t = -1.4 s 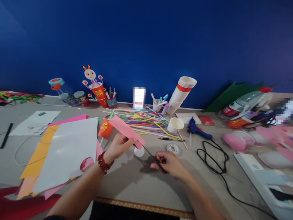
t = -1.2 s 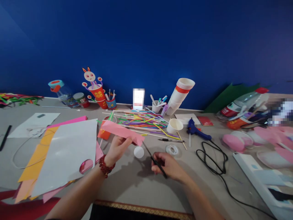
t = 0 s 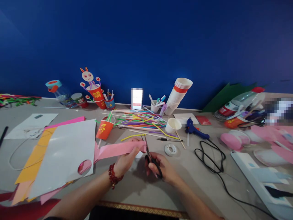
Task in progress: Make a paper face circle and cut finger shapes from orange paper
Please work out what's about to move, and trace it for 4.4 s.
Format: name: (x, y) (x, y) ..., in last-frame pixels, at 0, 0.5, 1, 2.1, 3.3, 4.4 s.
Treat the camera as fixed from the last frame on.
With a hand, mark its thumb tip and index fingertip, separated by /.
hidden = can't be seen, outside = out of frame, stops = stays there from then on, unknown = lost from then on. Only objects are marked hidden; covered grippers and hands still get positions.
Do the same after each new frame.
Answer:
left hand: (140, 144)/(144, 147) (140, 144)/(145, 147) (140, 144)/(145, 146) (141, 145)/(143, 147) (137, 140)/(141, 147) (130, 146)/(134, 128)
right hand: (149, 165)/(148, 166) (149, 164)/(149, 165) (149, 164)/(149, 165) (149, 164)/(149, 165) (141, 165)/(147, 167) (144, 164)/(152, 166)

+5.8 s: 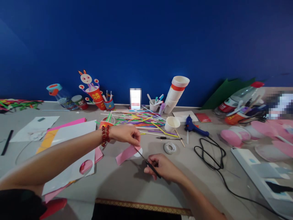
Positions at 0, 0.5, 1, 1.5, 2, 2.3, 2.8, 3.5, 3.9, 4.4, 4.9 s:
black-handled scissors: (147, 161) (147, 159) (150, 147) (162, 143) (161, 143) (159, 144) (162, 144) (163, 145) stops
long pink paper strip: (127, 153) (126, 153) (121, 152) stops
small pink paper piece: hidden hidden (141, 124) (148, 150) (148, 152) (147, 154) (150, 150) stops
left hand: (141, 145)/(138, 148) (141, 144)/(139, 146) (143, 125)/(141, 128) (149, 147)/(147, 153) (147, 150)/(150, 143) (149, 150)/(149, 147) (150, 149)/(147, 153) (150, 149)/(146, 152) (147, 147)/(147, 154) (150, 151)/(148, 155) (150, 150)/(149, 156)
right hand: (142, 172)/(154, 169) (143, 166)/(154, 167) (147, 151)/(155, 154) (148, 153)/(153, 146) (148, 152)/(152, 146) (148, 156)/(151, 148) (150, 151)/(154, 147) (151, 150)/(154, 148) (152, 150)/(157, 147) (151, 151)/(156, 147) (150, 151)/(156, 147)

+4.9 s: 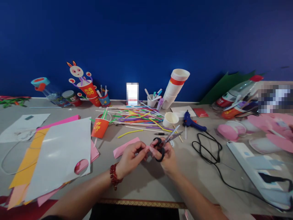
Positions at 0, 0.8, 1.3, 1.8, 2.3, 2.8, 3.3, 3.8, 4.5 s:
black-handled scissors: (164, 142) (147, 153) stops
small pink paper piece: (148, 149) (139, 140) (139, 140) (139, 140) (139, 140) (138, 139) stops
left hand: (148, 148)/(147, 154) (139, 139)/(139, 145) (140, 139)/(139, 145) (139, 139)/(139, 144) (139, 139)/(139, 143) (138, 139)/(138, 143) (138, 138)/(138, 143) (137, 138)/(137, 143) (136, 137)/(136, 141)
right hand: (148, 149)/(154, 144) (142, 160)/(146, 160) (141, 160)/(148, 161) (142, 159)/(149, 161) (142, 160)/(150, 161) stops

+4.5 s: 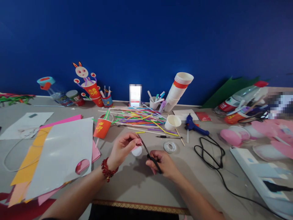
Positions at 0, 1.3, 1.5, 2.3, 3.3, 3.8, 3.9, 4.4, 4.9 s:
black-handled scissors: (150, 155) (150, 155) (151, 153) (158, 150) (149, 155) stops
small pink paper piece: (139, 141) (138, 140) (137, 139) (150, 156) (143, 142) stops
left hand: (139, 139)/(139, 143) (139, 138)/(139, 142) (139, 138)/(139, 142) (150, 153)/(149, 159) (143, 142)/(143, 145) stops
right hand: (145, 162)/(154, 164) (143, 163)/(155, 165) (144, 160)/(155, 163) (149, 156)/(152, 157) (146, 164)/(148, 164) (144, 165)/(149, 164) (144, 165)/(149, 164) (144, 164)/(150, 164) (145, 163)/(151, 165)

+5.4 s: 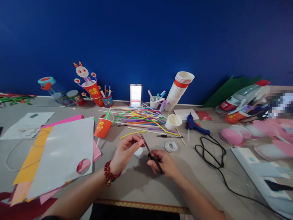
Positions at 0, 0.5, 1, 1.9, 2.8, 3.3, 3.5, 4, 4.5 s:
black-handled scissors: (151, 155) (151, 155) (151, 155) (151, 155) (151, 155) (151, 156) (151, 156) (157, 148) (160, 147)
small pink paper piece: (142, 142) (141, 141) (141, 141) (140, 141) (139, 141) (139, 140) (139, 140) (139, 140) (149, 150)
left hand: (143, 142)/(142, 144) (141, 141)/(141, 143) (141, 140)/(141, 143) (140, 139)/(140, 141) (139, 139)/(139, 140) (139, 138)/(138, 140) (138, 138)/(138, 140) (141, 139)/(140, 142) (151, 148)/(148, 152)
right hand: (146, 162)/(154, 164) (146, 162)/(154, 164) (146, 162)/(155, 165) (146, 163)/(156, 165) (145, 164)/(157, 165) (145, 165)/(157, 165) (144, 164)/(157, 165) (150, 153)/(153, 155) (148, 153)/(151, 153)

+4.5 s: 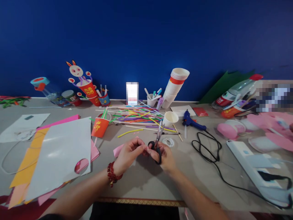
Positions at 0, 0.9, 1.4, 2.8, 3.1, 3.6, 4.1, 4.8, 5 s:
black-handled scissors: (157, 144) (157, 143) (159, 142) (160, 144) (153, 146) (149, 152) stops
small pink paper piece: (146, 147) (147, 148) (147, 147) (149, 148) (143, 143) (139, 140) stops
left hand: (147, 145)/(145, 149) (148, 146)/(145, 149) (146, 144)/(146, 150) (149, 147)/(147, 151) (144, 142)/(142, 145) (140, 139)/(138, 141) stops
right hand: (145, 149)/(149, 150) (145, 151)/(149, 150) (147, 149)/(150, 150) (148, 149)/(151, 150) (146, 151)/(150, 154) (144, 159)/(151, 162) (143, 160)/(153, 162) (143, 160)/(154, 162) (143, 160)/(155, 160)

